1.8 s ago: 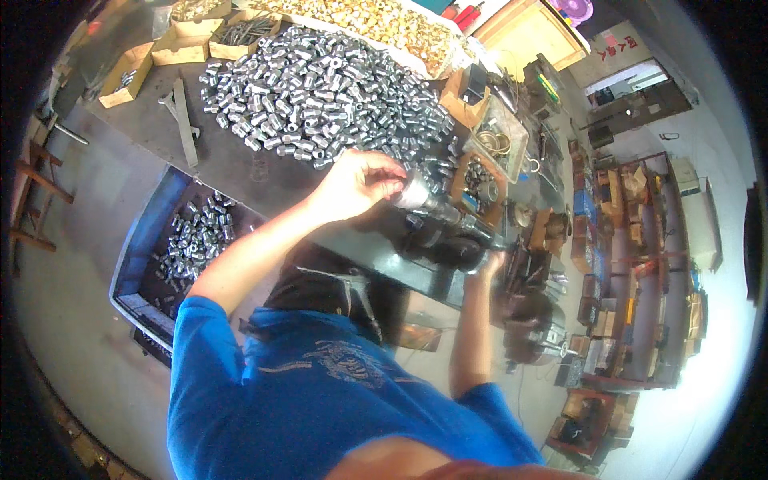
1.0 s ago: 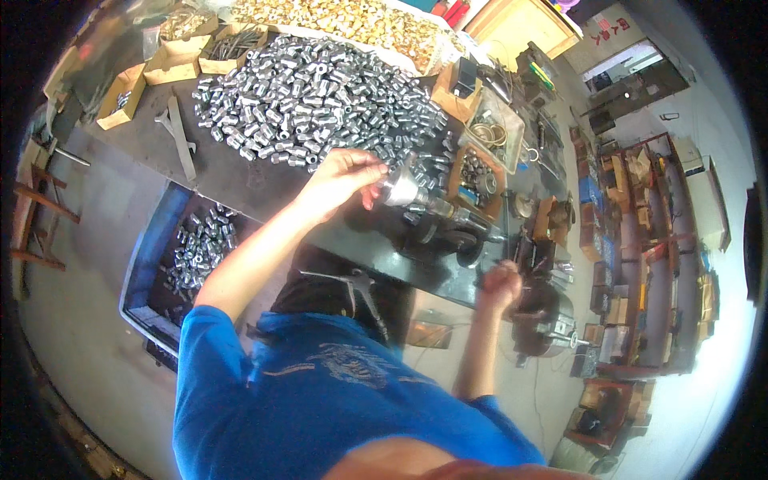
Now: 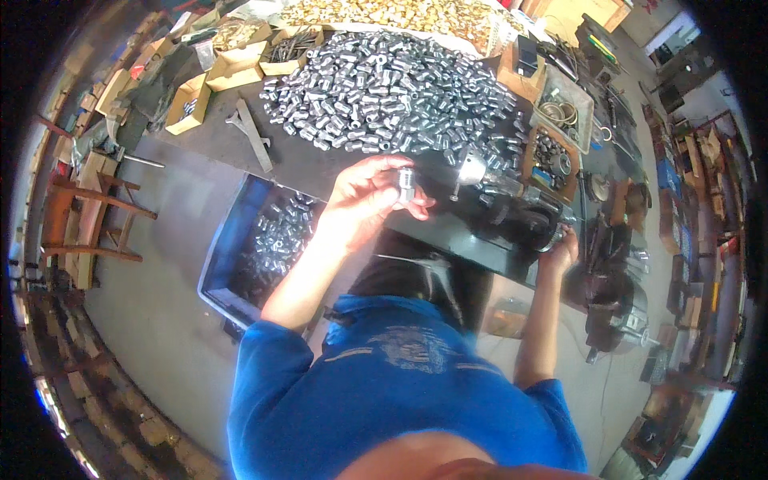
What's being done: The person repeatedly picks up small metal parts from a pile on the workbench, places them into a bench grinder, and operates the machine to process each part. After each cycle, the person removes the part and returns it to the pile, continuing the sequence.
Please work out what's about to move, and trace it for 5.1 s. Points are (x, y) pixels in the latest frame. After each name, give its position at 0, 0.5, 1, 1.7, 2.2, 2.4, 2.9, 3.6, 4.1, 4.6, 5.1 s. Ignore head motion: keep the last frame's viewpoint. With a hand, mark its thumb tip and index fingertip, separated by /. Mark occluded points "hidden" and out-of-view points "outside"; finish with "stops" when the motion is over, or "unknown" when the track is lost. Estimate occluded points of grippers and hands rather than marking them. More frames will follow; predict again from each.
silver metal fitting: hidden hidden hidden hidden (441, 172) (439, 171) (454, 162) stops
machine hand crank: (556, 241) (554, 242) (551, 242) (556, 243) (554, 244) (559, 243) (557, 250) (550, 258) (577, 232) (561, 233) (552, 258)
left hand: (389, 193)/(410, 157) (416, 208)/(395, 169) (313, 230)/(300, 219) (445, 172)/(452, 150) (432, 178)/(439, 164) (427, 178)/(433, 165) (454, 163)/(459, 162) (453, 157)/(453, 167) (454, 166)/(461, 159) (456, 165)/(464, 154) (460, 159)/(455, 173)
right hand: (570, 227)/(565, 225) (568, 233)/(562, 231) (567, 234)/(562, 230) (570, 232)/(563, 229) (569, 234)/(565, 230) (570, 234)/(566, 230) (573, 239)/(569, 237) (573, 246)/(569, 246) (613, 220)/(606, 220) (570, 212)/(563, 205) (574, 245)/(569, 245)

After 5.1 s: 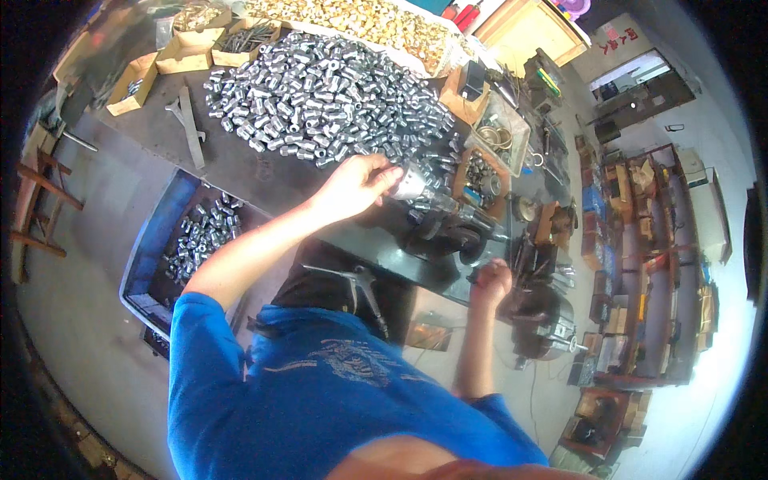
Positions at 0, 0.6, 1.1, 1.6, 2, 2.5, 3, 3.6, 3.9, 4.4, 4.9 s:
silver metal fitting: (394, 179) (389, 173) (379, 175) (340, 177) (313, 182) hidden hidden hidden hidden hidden hidden
silver metal fitting: hidden hidden hidden hidden hidden hidden hidden (369, 166) (393, 176) stops
machine hand crank: (479, 272) (508, 238) (490, 245) (484, 274) (482, 256) (481, 258) (477, 259) (481, 262) (481, 264) (479, 276) (484, 275)
left hand: (399, 172)/(392, 186) (394, 159)/(376, 188) (368, 167)/(376, 173) (325, 184)/(347, 172) (309, 202)/(317, 172) (216, 243)/(211, 234) (396, 186)/(396, 186) (367, 172)/(372, 160) (392, 176)/(391, 172) (392, 177)/(395, 178) (393, 176)/(397, 177)
right hand: (501, 260)/(496, 261) (540, 228)/(536, 225) (499, 230)/(492, 229) (515, 272)/(506, 269) (494, 248)/(489, 245) (490, 254)/(486, 249) (490, 254)/(485, 249) (497, 252)/(491, 250) (499, 252)/(494, 251) (509, 268)/(504, 267) (509, 269)/(505, 267)

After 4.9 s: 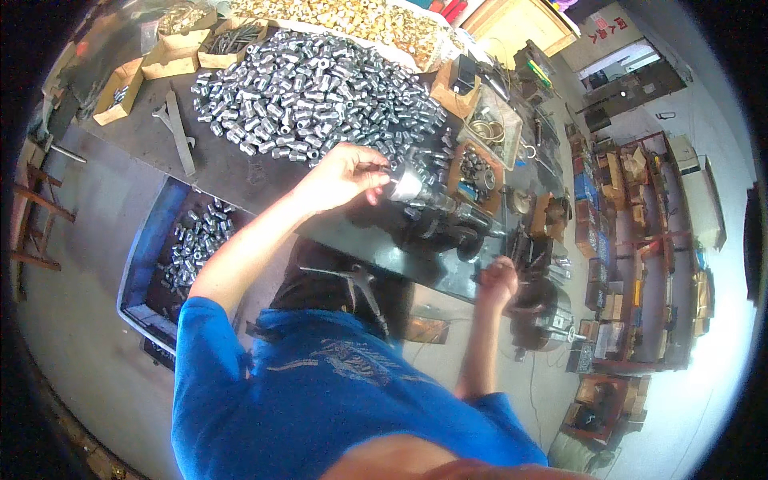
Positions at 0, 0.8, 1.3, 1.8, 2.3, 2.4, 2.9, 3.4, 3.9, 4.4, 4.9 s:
silver metal fitting: (386, 175) (390, 172) (389, 176) (391, 172) (378, 181) (372, 180) (361, 181) (320, 242) (331, 265) (330, 278) (319, 260)
machine hand crank: (481, 271) (501, 227) (503, 234) (493, 227) (501, 233) (501, 243) (485, 278) (474, 261) stops
metal air blow gun: (358, 278) (358, 278) (358, 278) (358, 278) (358, 278) (358, 278) (358, 278) (357, 281) (417, 335) (419, 328) (426, 329)
left hand: (388, 176)/(392, 178) (389, 161)/(374, 181) (387, 167)/(376, 175) (389, 161)/(378, 175) (382, 165)/(370, 178) (380, 164)/(370, 184) (354, 182)/(355, 175) (326, 260)/(318, 228) (338, 283)/(333, 251) (330, 290)/(333, 266) (307, 250)/(324, 256)
right hand: (505, 263)/(501, 261) (530, 208)/(522, 206) (535, 216)/(530, 215) (508, 202)/(500, 204) (537, 220)/(528, 221) (540, 242)/(529, 243) (479, 286)/(484, 271) (365, 307)/(362, 302) (409, 350)/(407, 347) stops

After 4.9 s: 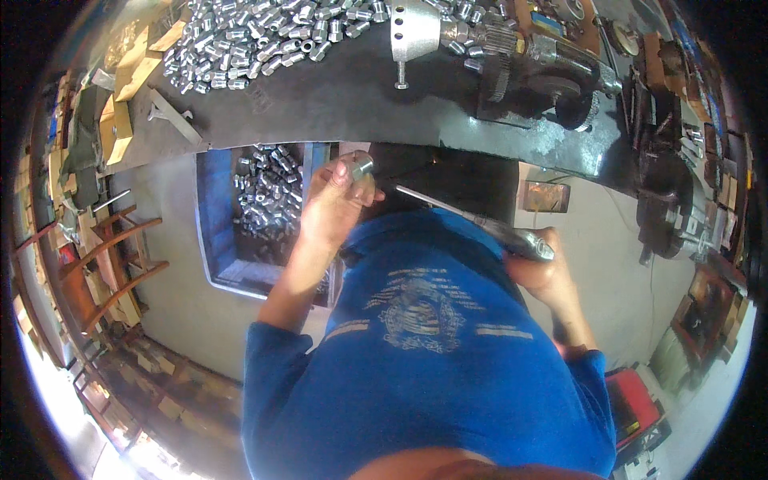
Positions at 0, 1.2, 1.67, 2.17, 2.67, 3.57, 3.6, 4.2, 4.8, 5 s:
silver metal fitting: (361, 168) (367, 166) (384, 181) (351, 66) (393, 31) (409, 30) (408, 30) (410, 30) (387, 34) (389, 30)
machine hand crank: (587, 125) (587, 125) (587, 125) (587, 125) (587, 125) (622, 94) (620, 89) (592, 107) (613, 135) (584, 121)
metal air blow gun: (521, 241) (500, 204) (495, 203) (421, 183) (419, 163) stops
left hand: (336, 166)/(370, 158) (377, 175)/(371, 169) (391, 193)/(380, 166) (356, 82)/(348, 60) (395, 23)/(402, 27) (396, 15)/(391, 31) (395, 13)/(390, 30) (400, 11)/(403, 42) (380, 5)/(385, 50) (383, 5)/(387, 47)
right hand: (510, 261)/(510, 254) (508, 224)/(513, 215) (506, 227)/(511, 217) (447, 204)/(440, 183) (584, 173)/(573, 154) (664, 75)/(657, 76) (660, 63)/(652, 65) (606, 83)/(591, 73) (660, 126)/(648, 130) (611, 106)/(604, 110)

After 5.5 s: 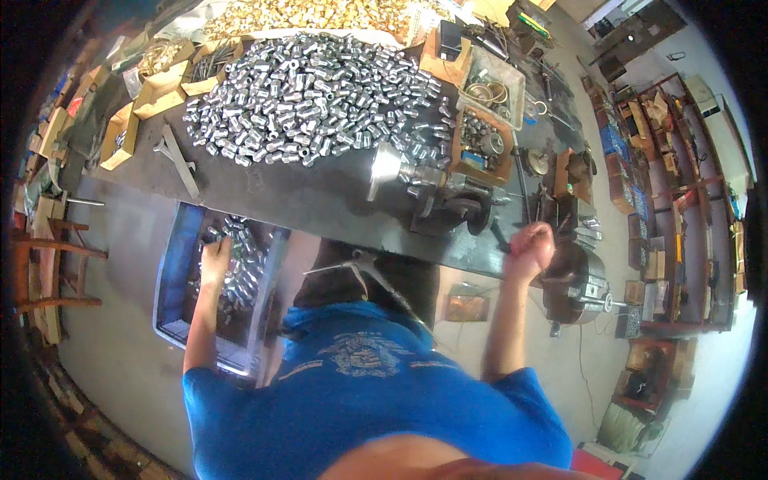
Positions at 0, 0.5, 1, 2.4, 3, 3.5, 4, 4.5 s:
silver metal fitting: hidden hidden (370, 165) (378, 160) (371, 155) (355, 161) (317, 176) hidden
machine hand crank: (503, 240) (500, 219) (496, 223) (498, 221) (516, 216) (513, 194) (497, 229) (496, 222)
left hand: (227, 237)/(227, 255) (353, 172)/(364, 161) (370, 172)/(380, 158) (379, 154)/(380, 152) (372, 144)/(376, 146) (340, 156)/(349, 155) (302, 183)/(322, 158) (216, 263)/(212, 253)
right hand: (542, 231)/(533, 234) (511, 205)/(507, 202) (508, 210)/(502, 210) (511, 197)/(504, 197) (557, 202)/(551, 203) (533, 169)/(527, 170) (515, 214)/(508, 217) (507, 213)/(504, 212)

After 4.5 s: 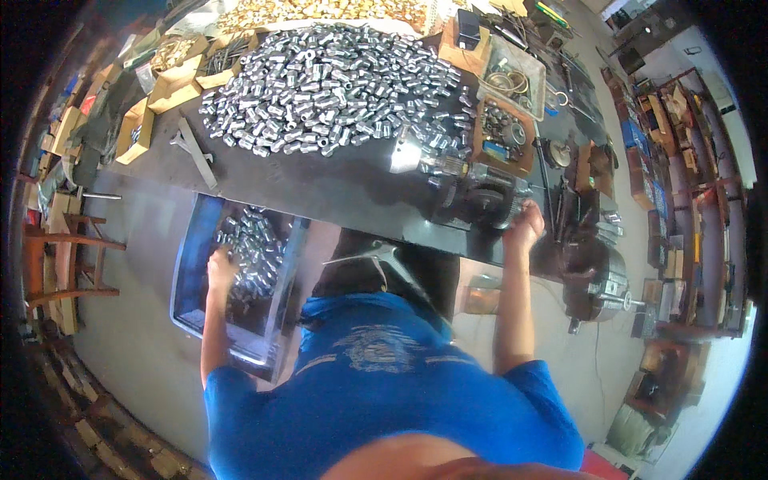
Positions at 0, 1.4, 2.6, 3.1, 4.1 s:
silver metal fitting: hidden (381, 148) (401, 147) (402, 151) (387, 150)
machine hand crank: (517, 215) (525, 222) (524, 236) (535, 192) (524, 237)
left hand: (235, 254)/(230, 245) (373, 154)/(378, 143) (399, 151)/(408, 141) (397, 153)/(406, 142) (388, 133)/(387, 158)
right hand: (528, 205)/(525, 205) (535, 203)/(531, 205) (556, 222)/(549, 226) (546, 169)/(538, 171) (554, 225)/(547, 231)

